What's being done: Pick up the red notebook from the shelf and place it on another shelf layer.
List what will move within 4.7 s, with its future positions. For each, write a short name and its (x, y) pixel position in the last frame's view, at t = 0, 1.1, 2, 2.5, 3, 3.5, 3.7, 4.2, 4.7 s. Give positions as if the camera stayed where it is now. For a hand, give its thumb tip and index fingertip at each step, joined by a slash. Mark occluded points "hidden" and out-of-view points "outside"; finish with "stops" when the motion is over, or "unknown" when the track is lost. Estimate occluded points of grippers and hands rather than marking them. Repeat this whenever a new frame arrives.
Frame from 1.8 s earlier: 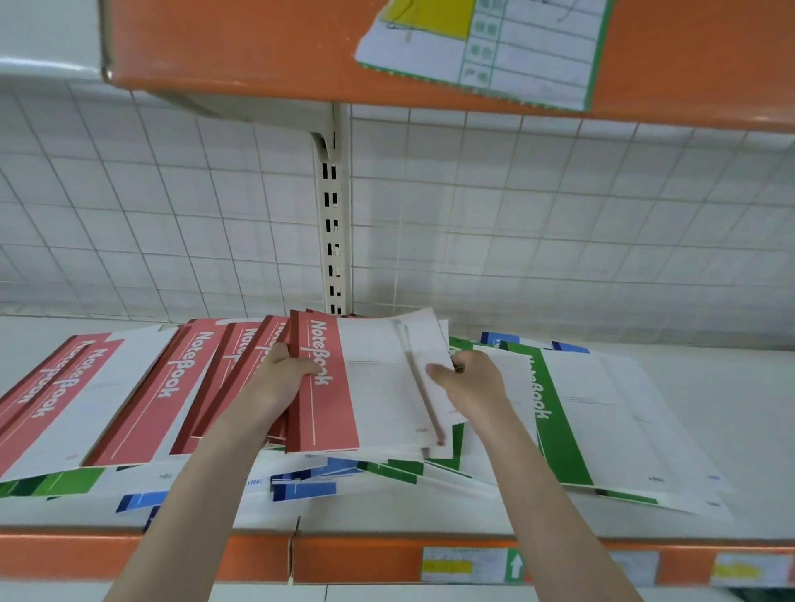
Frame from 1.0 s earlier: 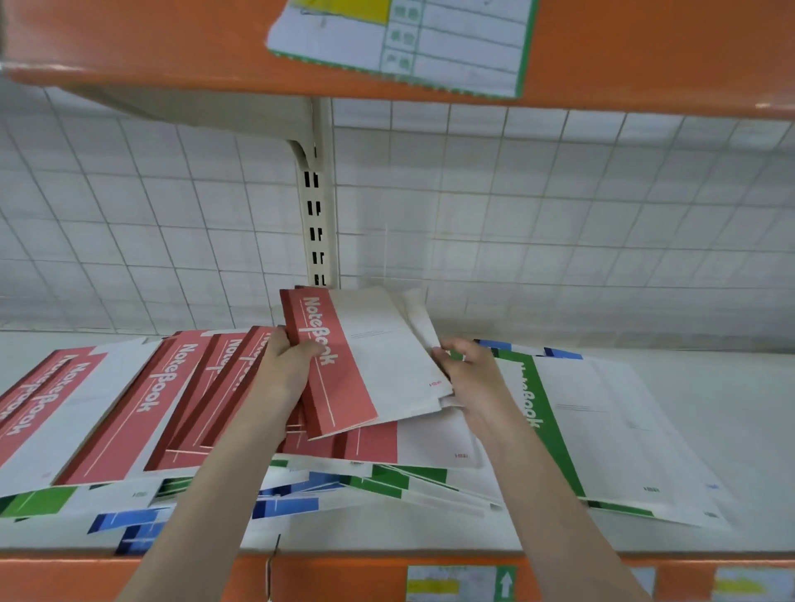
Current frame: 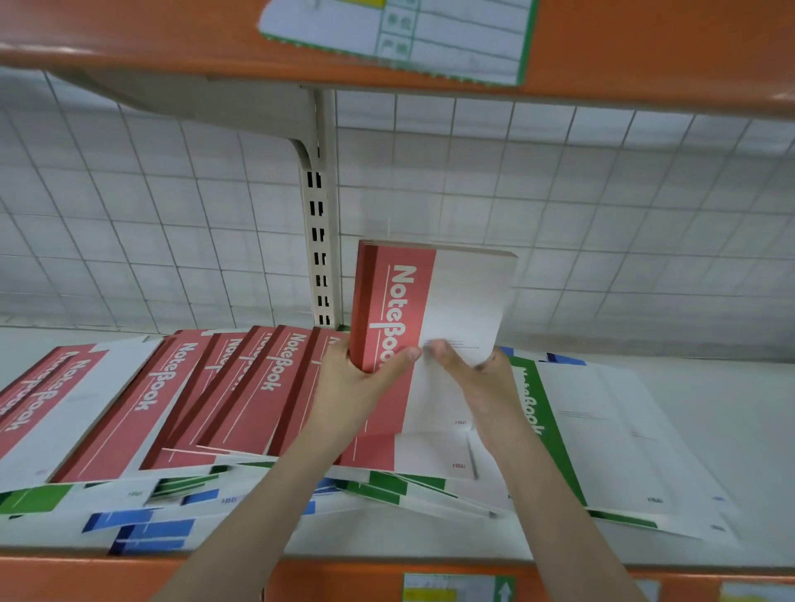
bunch of red-and-white notebooks: (422, 338) (573, 396) hidden hidden hidden hidden hidden outside outside
left hand: (421, 345)/(409, 323) (511, 354)/(515, 346) outside unknown
right hand: (423, 344)/(421, 332) (634, 386)/(606, 400) unknown

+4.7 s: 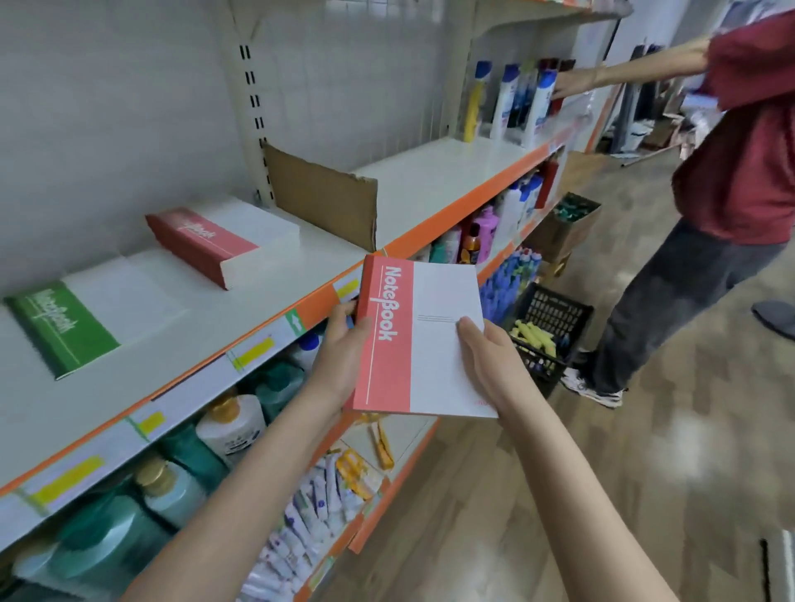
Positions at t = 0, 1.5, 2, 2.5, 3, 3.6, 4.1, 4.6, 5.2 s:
bunch of red-and-white notebooks: (422, 334) (282, 249) (234, 224) (223, 228) (224, 230) (223, 230) (227, 222) stops
left hand: (374, 305)/(373, 300) (242, 241)/(242, 235) (201, 209)/(202, 194) (190, 219)/(194, 202) (192, 225)/(192, 215) (175, 226)/(195, 212) (260, 241)/(224, 212) (254, 262)/(214, 242) (210, 212)/(164, 225)
right hand: (462, 316)/(444, 320) (321, 212)/(328, 225) (275, 197)/(272, 198) (267, 204)/(263, 203) (258, 202)/(263, 202) (249, 200)/(236, 188) (263, 248)/(240, 184) (273, 253)/(267, 220) (239, 205)/(229, 168)

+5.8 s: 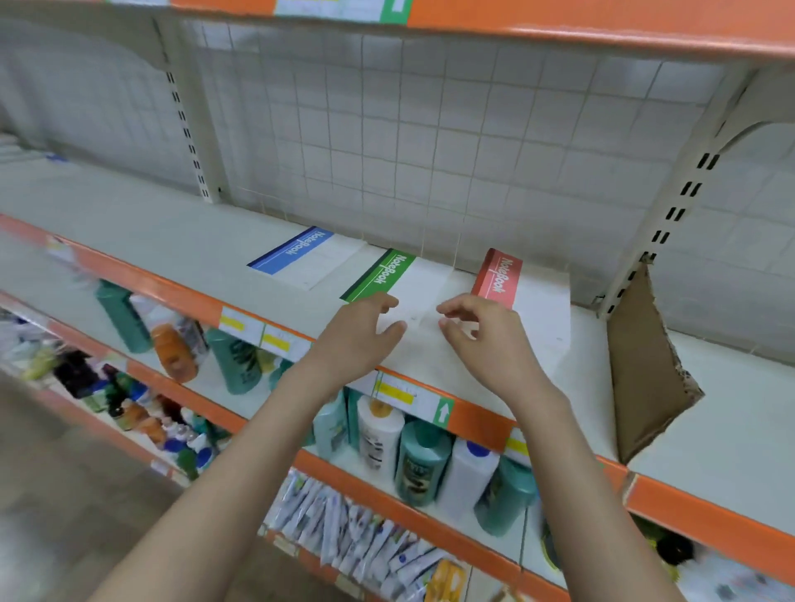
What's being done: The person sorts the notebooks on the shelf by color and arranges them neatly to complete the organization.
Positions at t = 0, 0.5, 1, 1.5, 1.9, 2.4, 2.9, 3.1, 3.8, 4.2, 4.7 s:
left hand: (404, 317)/(398, 294) (240, 364)/(242, 342) outside outside outside outside outside outside outside outside outside
right hand: (442, 317)/(434, 305) (282, 361)/(272, 357) (31, 461)/(23, 460) outside outside outside outside outside outside outside outside

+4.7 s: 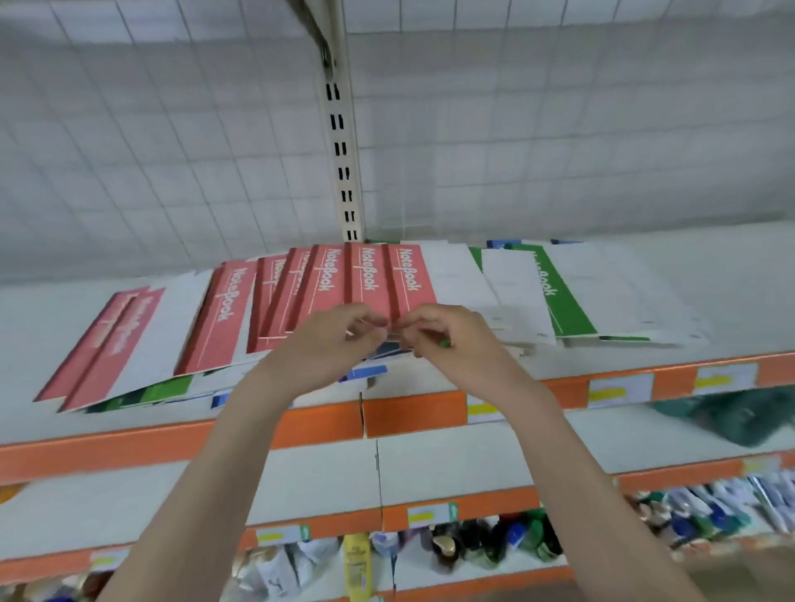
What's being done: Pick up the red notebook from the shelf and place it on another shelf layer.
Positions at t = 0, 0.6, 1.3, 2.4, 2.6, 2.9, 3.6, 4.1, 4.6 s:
bunch of red-and-white notebooks: (370, 288) (373, 287) (377, 285) (364, 281) (381, 275) (394, 281) (364, 281) (383, 275) (382, 282)
left hand: (384, 328)/(393, 326) (368, 286)/(345, 282) (376, 300)/(352, 287) (359, 283)/(338, 272) (365, 267)/(375, 255) (355, 276)/(390, 266) (343, 265)/(346, 264) (331, 247)/(358, 256) (318, 288)/(282, 282)
right hand: (408, 331)/(393, 329) (382, 295)/(405, 286) (384, 257)/(376, 253) (367, 266)/(351, 238) (349, 242)/(366, 243) (362, 272)/(378, 273) (348, 241)/(350, 242) (338, 291)/(343, 270) (338, 275)/(339, 266)

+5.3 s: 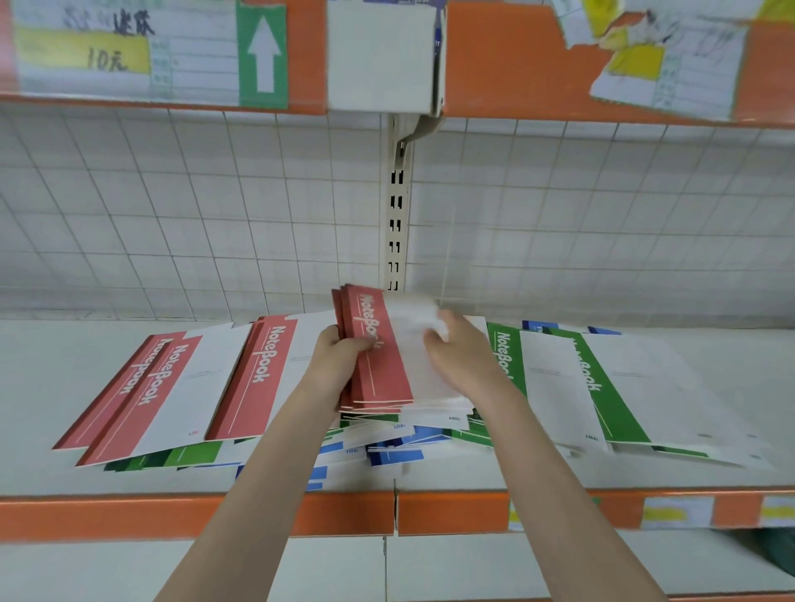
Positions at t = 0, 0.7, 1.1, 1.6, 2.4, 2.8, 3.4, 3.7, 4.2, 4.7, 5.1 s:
bunch of red-and-white notebooks: (400, 349) (426, 314) (419, 308) (469, 330) outside outside outside outside outside outside outside
left hand: (376, 337)/(368, 328) (419, 308)/(405, 301) (414, 327)/(394, 311) (461, 321)/(442, 326) outside outside outside outside outside outside outside
right hand: (422, 326)/(431, 308) (432, 303)/(426, 297) (426, 324)/(420, 318) (504, 322)/(488, 323) outside outside outside outside outside unknown

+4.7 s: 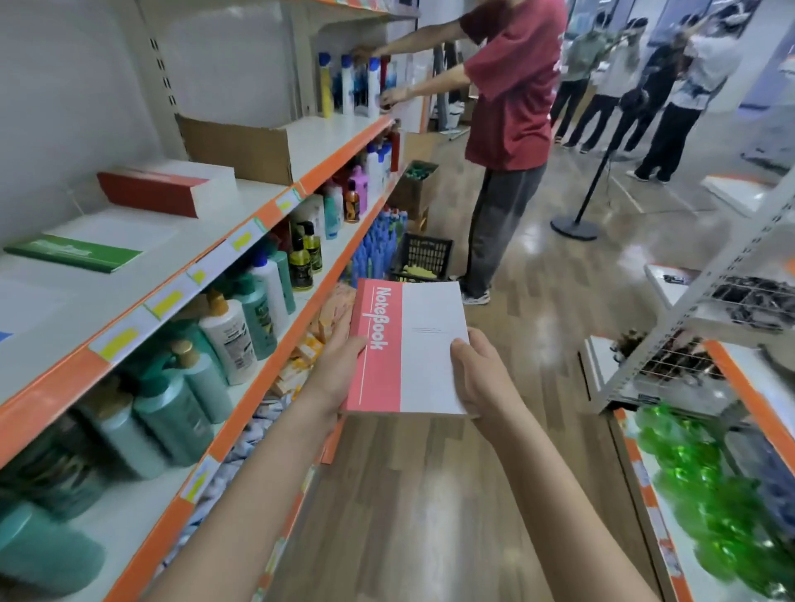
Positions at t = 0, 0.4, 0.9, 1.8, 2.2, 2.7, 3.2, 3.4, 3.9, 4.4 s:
bunch of red-and-white notebooks: (410, 344) (387, 275) (327, 221) (273, 182) (239, 172) (194, 157) (180, 161) (179, 162) (175, 167) (171, 172)
left hand: (371, 333)/(375, 299) (357, 267)/(358, 241) (299, 221)/(294, 196) (253, 184)/(244, 162) (216, 169)/(210, 173) (171, 159)/(178, 150) (152, 163)/(161, 155) (151, 166)/(158, 157) (153, 168)/(158, 163) (146, 171)/(163, 168)
right hand: (454, 343)/(443, 334) (420, 271)/(408, 267) (353, 211)/(343, 211) (281, 171)/(275, 173) (254, 156)/(254, 170) (219, 152)/(208, 156) (200, 155)/(193, 147) (200, 157)/(190, 146) (194, 160)/(190, 170) (182, 159)/(179, 170)

